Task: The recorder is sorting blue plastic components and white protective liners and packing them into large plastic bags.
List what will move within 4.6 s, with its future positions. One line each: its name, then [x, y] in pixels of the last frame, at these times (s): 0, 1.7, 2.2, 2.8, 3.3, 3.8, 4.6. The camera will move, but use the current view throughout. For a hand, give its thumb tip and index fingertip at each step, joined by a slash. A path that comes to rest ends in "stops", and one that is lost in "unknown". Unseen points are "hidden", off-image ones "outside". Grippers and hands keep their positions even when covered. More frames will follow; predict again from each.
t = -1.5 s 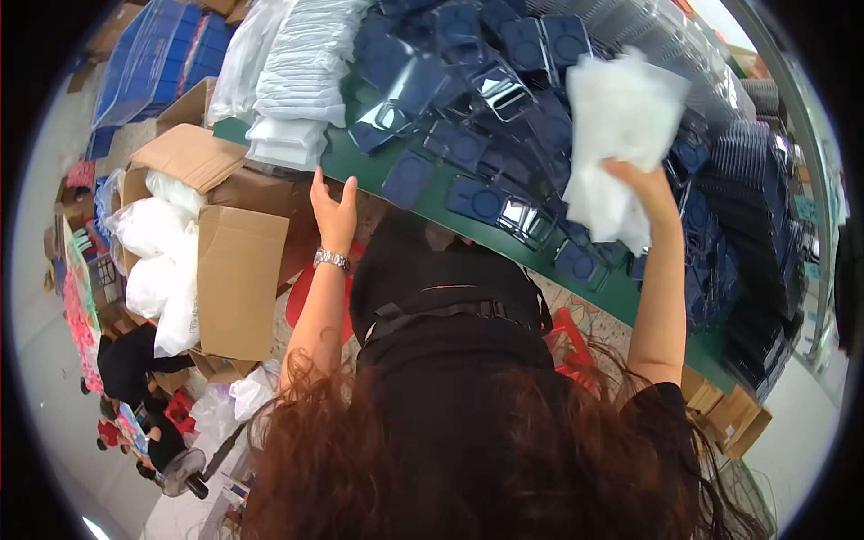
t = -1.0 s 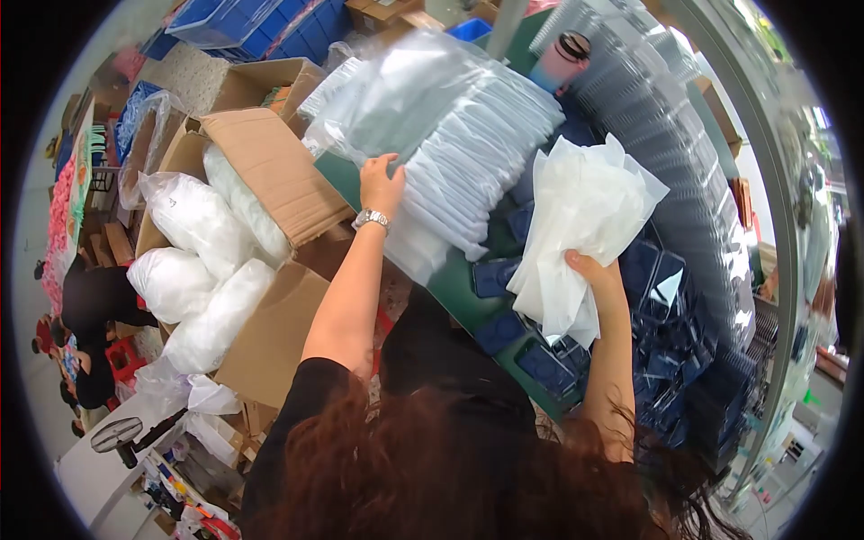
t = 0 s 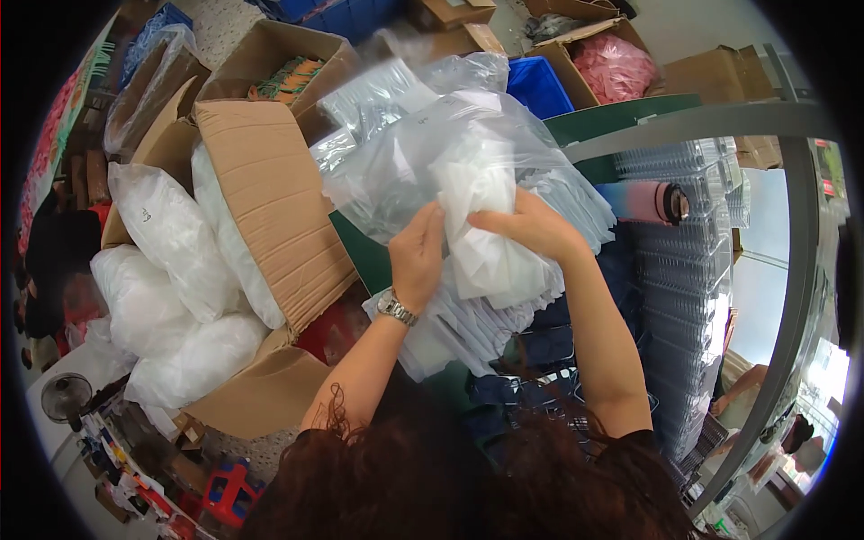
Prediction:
bundle of white liners: [481, 216] [444, 140] stops
blue phone case: hidden [438, 335] [497, 381] hidden hidden hidden hidden
left hand: [441, 216]/[441, 204] [389, 301]/[389, 300] [378, 304]/[376, 308] [388, 316]/[402, 288] [388, 297]/[388, 297] [382, 291]/[386, 302] [390, 291]/[390, 287]
right hand: [480, 217]/[477, 191] [458, 372]/[472, 351] [527, 391]/[540, 377] [461, 378]/[469, 371] [471, 367]/[483, 358] [452, 389]/[474, 346] [605, 412]/[615, 410]

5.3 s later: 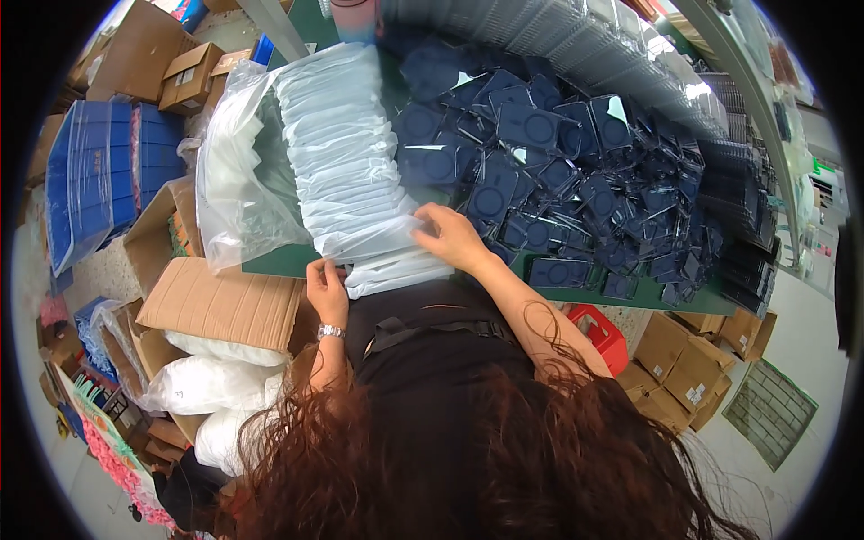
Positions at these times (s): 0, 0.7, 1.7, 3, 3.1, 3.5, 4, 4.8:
blue phone case: [378, 239] [384, 256] hidden hidden hidden hidden hidden hidden
blue phone case: hidden hidden hidden hidden hidden [373, 226] [399, 222] hidden
left hand: [328, 260]/[329, 261] [328, 262]/[327, 261] [321, 250]/[319, 240] [312, 245]/[320, 237] [315, 243]/[319, 235] [326, 244]/[322, 233] [320, 241]/[319, 244] [320, 234]/[313, 227]
right hand: [420, 233]/[421, 219] [441, 266]/[421, 249] [415, 228]/[411, 211] [597, 158]/[601, 151] [581, 155]/[590, 146] [415, 223]/[405, 213] [445, 219]/[447, 207] [411, 210]/[409, 195]

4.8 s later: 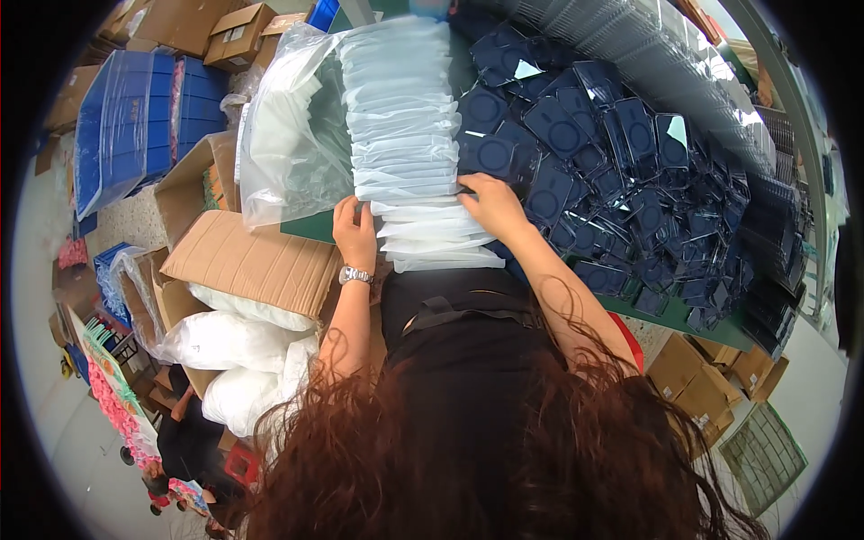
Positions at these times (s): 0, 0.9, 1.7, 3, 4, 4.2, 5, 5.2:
blue phone case: hidden hidden hidden hidden hidden hidden [467, 201] [636, 136]
left hand: [366, 206]/[360, 198] [361, 207]/[361, 212] [363, 198]/[360, 191] [347, 201]/[354, 204] [362, 188]/[362, 190] [365, 187]/[364, 193] [345, 191]/[349, 192] [339, 182]/[353, 184]
right hand: [464, 194]/[463, 179] [502, 206]/[506, 188] [457, 185]/[459, 168] [578, 185]/[581, 175] [455, 190]/[457, 177] [472, 191]/[477, 181] [518, 220]/[513, 200] [657, 183]/[655, 175]

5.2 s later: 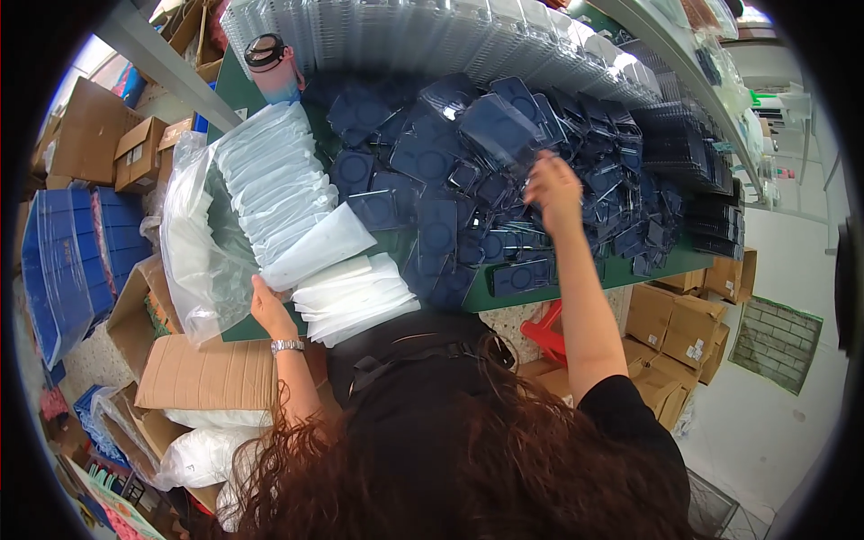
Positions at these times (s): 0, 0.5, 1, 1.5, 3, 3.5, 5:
blue phone case: hidden hidden [319, 251] [526, 113] hidden hidden hidden
blue phone case: hidden hidden hidden hidden [581, 118] [496, 106] [496, 106]
left hand: [257, 280]/[269, 277] [282, 270]/[273, 265] [271, 274]/[275, 276] [273, 276]/[279, 275] [261, 270]/[262, 267] [266, 264]/[262, 258] [268, 256]/[262, 249]
right hand: [537, 166]/[534, 159] [430, 188]/[426, 179] [353, 246]/[354, 233] [562, 146]/[561, 141] [602, 141]/[600, 142] [368, 219]/[365, 209] [344, 220]/[340, 213]

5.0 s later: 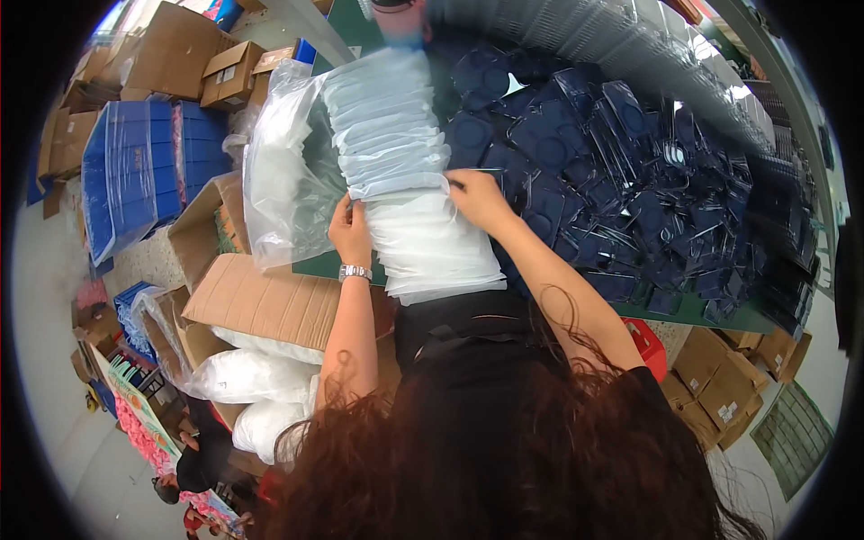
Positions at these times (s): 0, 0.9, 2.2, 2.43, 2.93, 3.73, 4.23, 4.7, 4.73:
stack of white liners: [432, 246] [432, 246] [432, 246] [432, 246] [432, 246] [428, 236] [425, 227] [418, 225] [418, 224]
blue phone case: hidden hidden [414, 171] [403, 186] [473, 177] hidden hidden hidden hidden
left hand: [358, 200]/[352, 192] [351, 203]/[350, 204] [358, 191]/[345, 181] [361, 199]/[356, 189] [346, 200]/[349, 201] [438, 292]/[434, 240] [422, 257]/[417, 202] [430, 252]/[403, 200] [426, 252]/[395, 204]
right hand: [448, 184]/[444, 175] [450, 198]/[447, 177] [468, 173]/[464, 160] [447, 189]/[440, 177] [515, 183]/[520, 162] [446, 204]/[441, 170] [432, 232]/[428, 198] [438, 251]/[407, 194] [439, 250]/[406, 196]

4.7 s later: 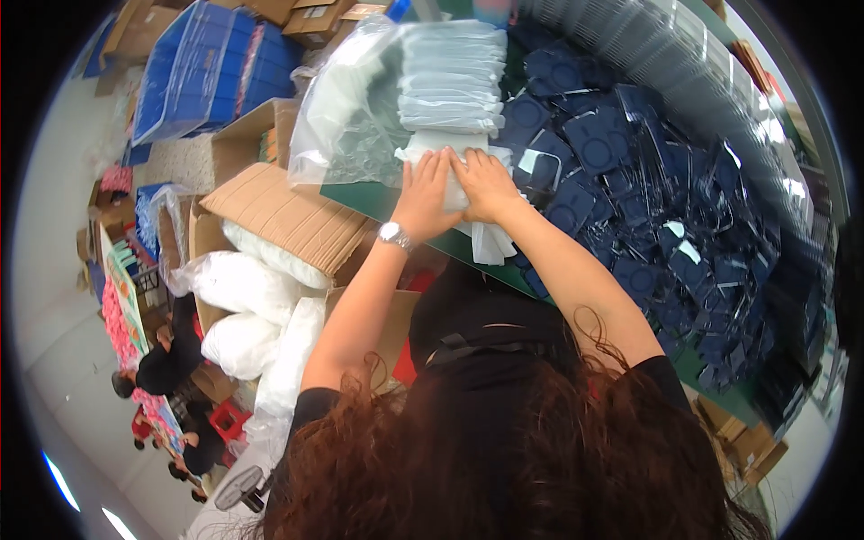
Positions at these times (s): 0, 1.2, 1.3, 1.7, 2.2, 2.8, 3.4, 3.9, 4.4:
large clear plastic bag: [348, 108] [349, 107] [346, 105] [325, 104] [317, 123] [335, 103] stops
stack of white liners: [455, 182] hidden hidden [394, 131] [311, 141] [319, 119] stops
blue phone case: hidden hidden hidden hidden hidden hidden [435, 143] [441, 147] [541, 120]
left hand: [454, 207]/[440, 152] [381, 87]/[358, 98] [363, 95]/[352, 104] [319, 118]/[322, 111] [343, 125]/[335, 106] [366, 154]/[355, 132] [386, 146]/[383, 147] [383, 146]/[385, 151] [369, 141]/[380, 145]

